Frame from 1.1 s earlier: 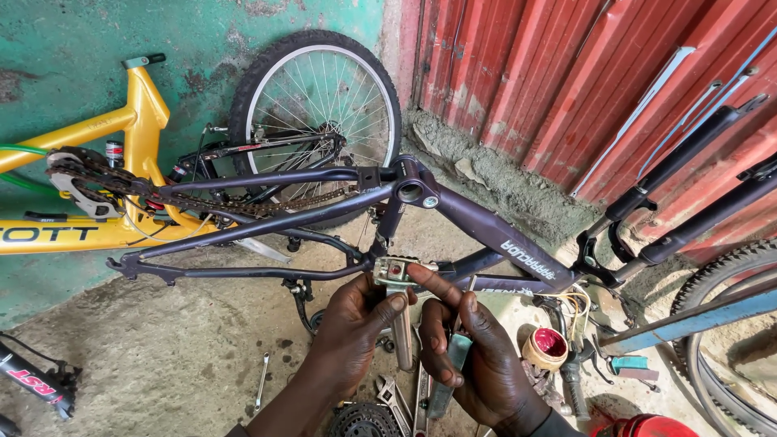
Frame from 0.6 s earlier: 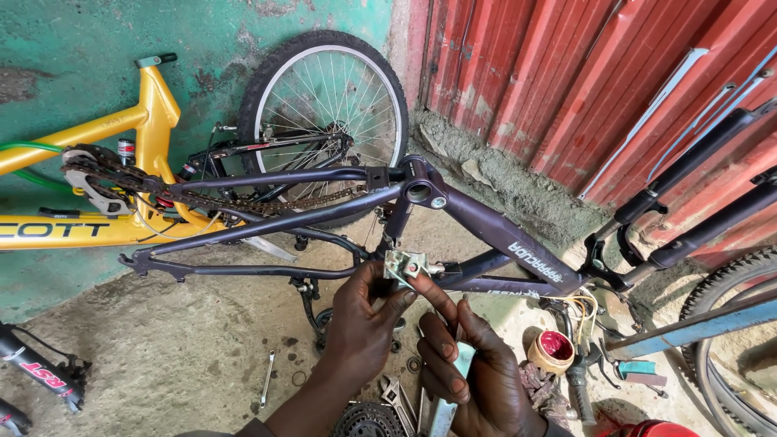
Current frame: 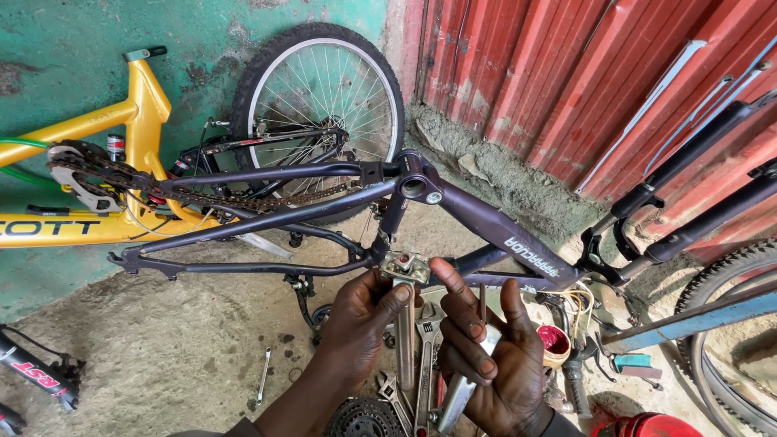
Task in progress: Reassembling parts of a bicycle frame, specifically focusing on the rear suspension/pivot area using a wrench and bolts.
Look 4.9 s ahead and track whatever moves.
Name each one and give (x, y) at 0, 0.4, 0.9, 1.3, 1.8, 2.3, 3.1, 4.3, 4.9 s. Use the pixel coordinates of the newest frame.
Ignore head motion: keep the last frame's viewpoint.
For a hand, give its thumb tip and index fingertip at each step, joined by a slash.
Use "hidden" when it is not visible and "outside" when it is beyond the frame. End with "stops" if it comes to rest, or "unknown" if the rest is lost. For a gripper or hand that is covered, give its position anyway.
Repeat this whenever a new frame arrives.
silver seat post with clamp: (404, 322) (402, 329) (388, 335) (387, 328) (393, 319) (396, 324) (431, 286) (421, 324) (424, 334)
folding hex key tool: (471, 368) (479, 362) (496, 315) (437, 313) (439, 301) (479, 286) (490, 286) (487, 325) (498, 336)
left hand: (408, 296)/(410, 287) (410, 293)/(415, 294) (389, 278)/(402, 284) (361, 251)/(387, 256) (376, 247)/(397, 257) (417, 273)/(415, 265) (446, 313)/(425, 256) (442, 358)/(439, 301) (437, 373)/(450, 319)
right hand: (513, 280)/(436, 266) (535, 277)/(451, 275) (542, 273)/(496, 265) (437, 305)/(413, 301) (442, 299)/(419, 309) (452, 288)/(447, 268) (450, 295)/(458, 267) (455, 337)/(454, 322) (459, 349)/(453, 335)

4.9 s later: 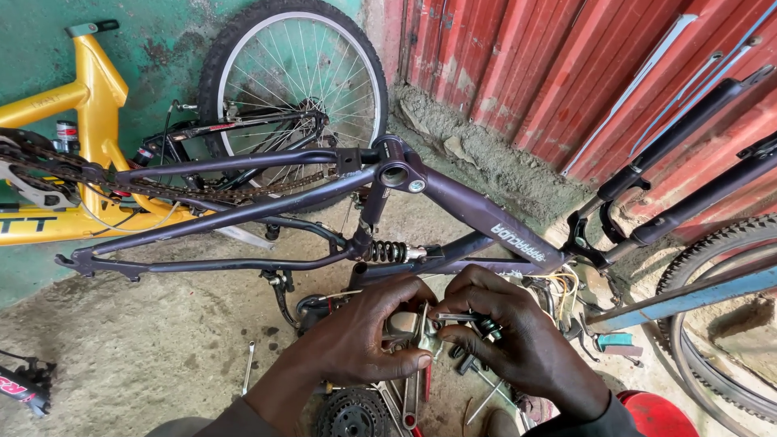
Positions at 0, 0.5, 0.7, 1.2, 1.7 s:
silver seat post with clamp: (407, 324) (417, 336) (395, 340) (377, 321) (379, 308)
folding hex key tool: (481, 323) (492, 328) (514, 292) (444, 309) (418, 296)
left hand: (419, 364)/(433, 307) (419, 363)/(446, 321) (427, 334)/(447, 281) (382, 256)/(392, 223) (360, 229)/(368, 202)
right hand: (441, 338)/(435, 324) (453, 337)/(441, 329) (471, 299)/(466, 274) (429, 313)/(423, 292) (422, 308)/(409, 277)

